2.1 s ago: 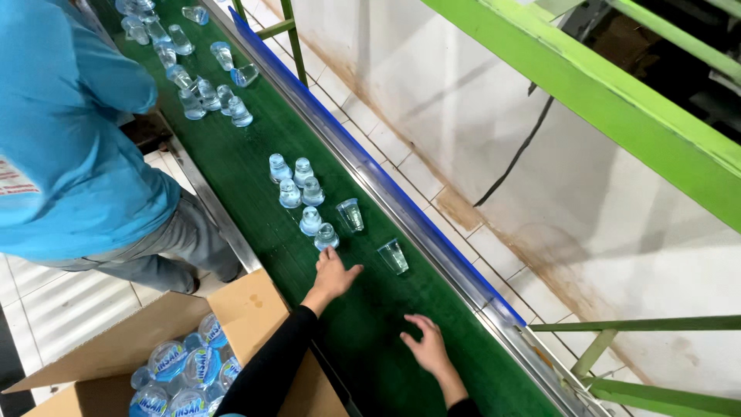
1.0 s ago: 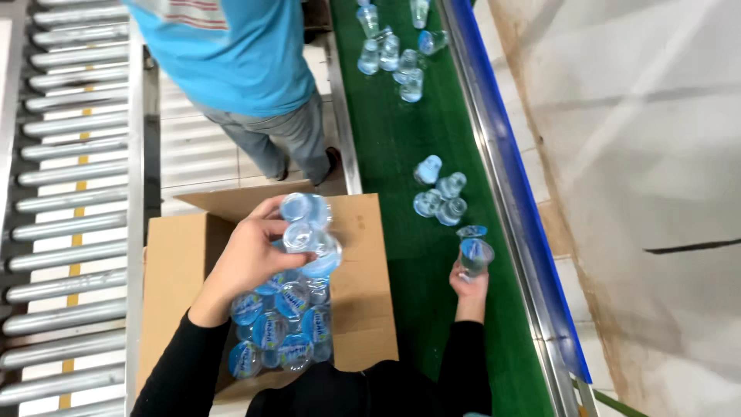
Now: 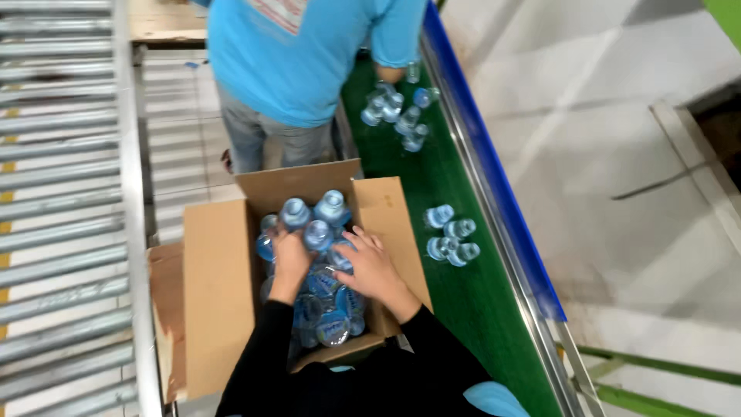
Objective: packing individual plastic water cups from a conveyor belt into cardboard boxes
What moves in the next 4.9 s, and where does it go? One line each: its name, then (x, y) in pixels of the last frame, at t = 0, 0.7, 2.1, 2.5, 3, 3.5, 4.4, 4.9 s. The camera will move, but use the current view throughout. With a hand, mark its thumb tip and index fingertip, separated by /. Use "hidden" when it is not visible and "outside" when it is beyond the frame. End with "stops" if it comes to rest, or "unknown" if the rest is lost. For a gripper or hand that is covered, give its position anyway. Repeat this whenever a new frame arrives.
bunch of water cups: (452, 237) (468, 272) (285, 265) (285, 265) (285, 265) (285, 265) (285, 265) hidden
bunch of water cups: hidden (401, 142) (401, 142) (418, 235) (369, 275) (338, 295) hidden hidden
bunch of water cups: hidden (469, 245) (469, 245) (469, 245) (473, 300) (385, 336) (296, 330) hidden
bunch of water cups: hidden hidden (395, 112) (395, 112) (395, 112) (395, 112) (395, 112) (429, 242)
bunch of water cups: hidden hidden (454, 201) (454, 201) (454, 201) (454, 201) (454, 201) (580, 375)
left hand: (320, 252)/(312, 222) (458, 279)/(456, 267) (464, 250)/(456, 220) (436, 238)/(432, 220) (361, 284)/(374, 260) (341, 371)/(343, 279) (414, 353)/(419, 324) (462, 260)/(468, 249)
right hand: (340, 273)/(341, 250) (525, 341)/(542, 330) (433, 303)/(442, 280) (520, 325)/(541, 309) (467, 290)/(473, 275) (400, 331)/(389, 293) (459, 292)/(477, 308) (554, 399)/(574, 395)

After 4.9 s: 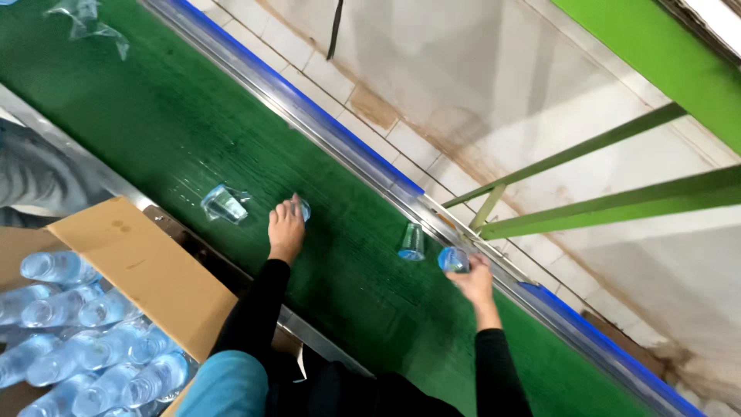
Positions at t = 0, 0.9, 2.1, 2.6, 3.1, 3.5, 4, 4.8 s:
bunch of water cups: (266, 207) outside (8, 310) outside (7, 322) stops
bunch of water cups: (440, 253) (312, 245) (99, 263) (95, 267) (106, 259) (77, 262) (76, 268) (69, 269)
left hand: (295, 210)/(295, 195) (13, 344)/outside (14, 341)/outside (48, 268)/outside (99, 346)/(2, 356) (101, 344)/(43, 350) (108, 351)/(45, 355) (193, 205)/(198, 181)
right hand: (447, 275)/(464, 258) (316, 242)/(326, 232) (117, 291)/(95, 246) (102, 300)/(90, 260) (117, 285)/(109, 253) (109, 301)/(89, 270) (142, 308)/(89, 285) (332, 278)/(331, 272)

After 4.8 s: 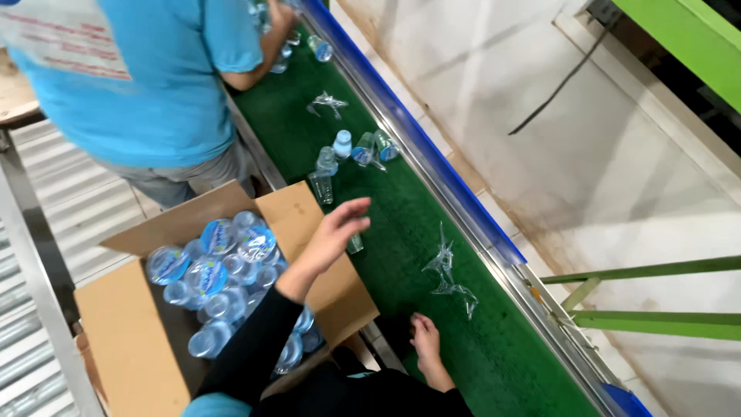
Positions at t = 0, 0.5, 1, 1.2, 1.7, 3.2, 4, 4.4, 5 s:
cardboard box: (226, 301) (226, 301) (226, 301) (226, 301) (226, 301) (226, 301) (226, 301) (226, 301) (248, 312)
bunch of water cups: (324, 175) (337, 201) (320, 165) (209, 228) (229, 325) hidden hidden hidden hidden
bunch of water cups: (353, 147) (353, 147) (393, 195) (396, 205) (260, 269) hidden (270, 281) hidden hidden
bunch of water cups: hidden hidden hidden hidden hidden (354, 198) (211, 346) (255, 373) hidden
bunch of water cups: hidden hidden hidden hidden (408, 239) (514, 278) (391, 229) (263, 363) hidden
left hand: (360, 219)/(363, 202) (333, 199)/(327, 204) (326, 177)/(321, 164) (273, 263)/(203, 207) (263, 358)/(227, 334) (356, 193)/(346, 194) (265, 338)/(219, 318) outside/(257, 389) (178, 413)/(167, 406)
right hand: (414, 318)/(412, 312) (415, 297)/(418, 288) (382, 233)/(388, 217) (395, 215)/(406, 207) (274, 248)/(276, 252) (512, 286)/(503, 303) (415, 255)/(418, 217) (345, 361)/(305, 336) (311, 285)/(299, 304)

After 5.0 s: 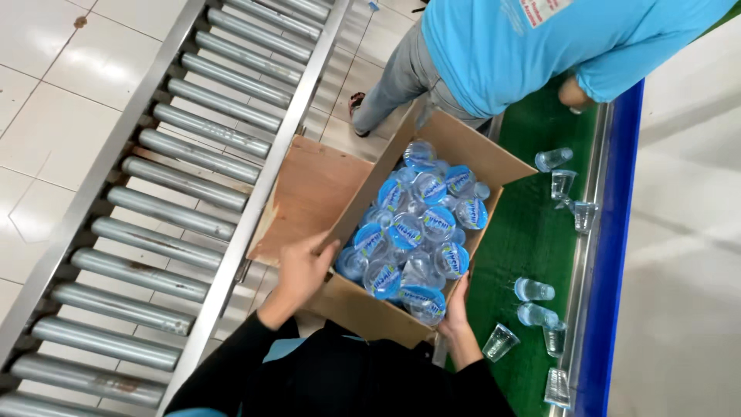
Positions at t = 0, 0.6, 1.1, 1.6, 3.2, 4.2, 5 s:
cardboard box: (411, 232) (141, 243) outside hidden hidden (90, 223) (90, 223)
cardboard box: hidden hidden hidden hidden hidden (460, 326) (409, 208)
left hand: (337, 245)/(336, 233) (44, 312)/(44, 298) outside (290, 236)/(290, 195) (656, 389)/(699, 373) outside (393, 257)/(385, 196)
right hand: (459, 260)/(426, 260) (179, 283)/(178, 294) (215, 350)/(210, 337) (429, 407)/(484, 398) unknown

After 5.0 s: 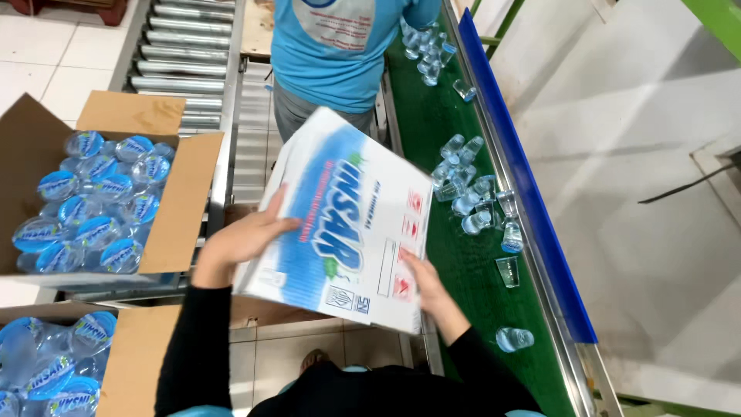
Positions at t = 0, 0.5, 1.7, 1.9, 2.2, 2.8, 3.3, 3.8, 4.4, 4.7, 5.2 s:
cardboard box: (342, 220) (337, 228) (326, 225) stops
bunch of water cups: hidden (479, 228) (479, 228) (519, 316) (562, 330) (322, 206) (308, 198) stops
bunch of water cups: (513, 338) hidden outside outside (537, 416) (355, 224) stops
bunch of water cups: hidden hidden hidden hidden hidden hidden (501, 277) (518, 337) (516, 307) (353, 235) (308, 243)
bunch of water cups: hidden hidden hidden hidden hidden hidden (481, 329) (497, 396) (528, 376) (461, 265) (339, 250)
left hand: (336, 257)/(315, 216) (272, 232)/(271, 213) (512, 333)/(521, 297) (493, 336)/(496, 316) (514, 353)/(519, 333) (323, 215)/(324, 197) (373, 211)/(373, 186) (500, 357)/(524, 350) (495, 319)/(512, 299) (342, 244)/(355, 223) (313, 234)/(321, 228)
right hand: (407, 243)/(413, 233) (386, 258)/(405, 216) outside outside (548, 416)/outside (352, 224)/(352, 202) (405, 277)/(436, 264) (494, 391)/(509, 391) (541, 375)/(552, 383) (470, 267)/(484, 246) (335, 269)/(332, 240)

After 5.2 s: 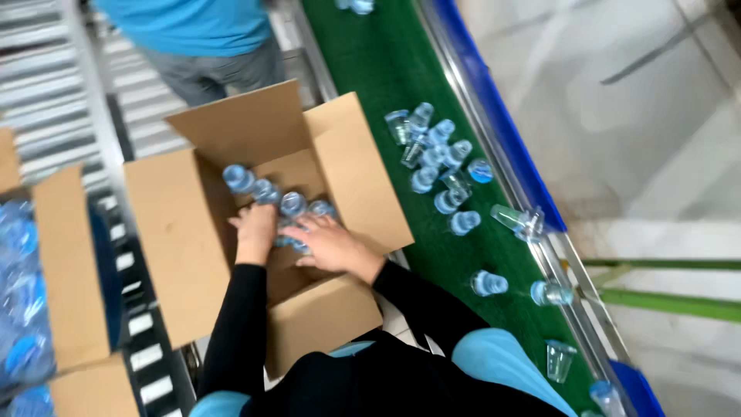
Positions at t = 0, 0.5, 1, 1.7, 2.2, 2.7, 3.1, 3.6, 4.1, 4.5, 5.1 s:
bunch of water cups: (301, 239) (317, 242) (317, 242) (317, 242) (317, 242) (317, 242) (317, 242) hidden hidden hidden hidden
bunch of water cups: (457, 212) (476, 228) (475, 257) (281, 276) (291, 271) stops
bunch of water cups: (490, 284) (503, 296) (531, 289) (283, 178) (301, 169) (301, 169) (301, 169) hidden hidden hidden hidden
bunch of water cups: hidden hidden hidden (462, 253) (462, 253) (487, 315) (497, 264) (266, 175) (252, 177) (271, 175) (271, 175)
bunch of water cups: hidden hidden hidden hidden (513, 295) (532, 341) (493, 275) (376, 159) (301, 176) (307, 178) (307, 178)
bunch of water cups: hidden hidden hidden hidden hidden hidden hidden hidden (460, 223) (460, 223) (490, 262)
clear water cup with blue lid: hidden hidden hidden hidden hidden hidden hidden hidden (511, 288) (511, 288) (561, 349)
left hand: (272, 219)/(278, 208) (475, 245)/(486, 224) (464, 283)/(464, 248) (296, 298)/(291, 267) (430, 261)/(428, 242) (496, 316)/(491, 306) (491, 308)/(492, 256) (299, 199)/(268, 180) (297, 210)/(275, 182) (412, 218)/(411, 194) (494, 257)/(498, 261)
right hand: (304, 258)/(290, 228) (497, 288)/(499, 289) (520, 271)/(529, 265) (275, 175)/(271, 163) (482, 297)/(491, 289) (505, 355)/(520, 340) (483, 284)/(500, 275) (372, 208)/(378, 148) (312, 206)/(306, 167) (473, 245)/(503, 247) (506, 385)/(518, 358)

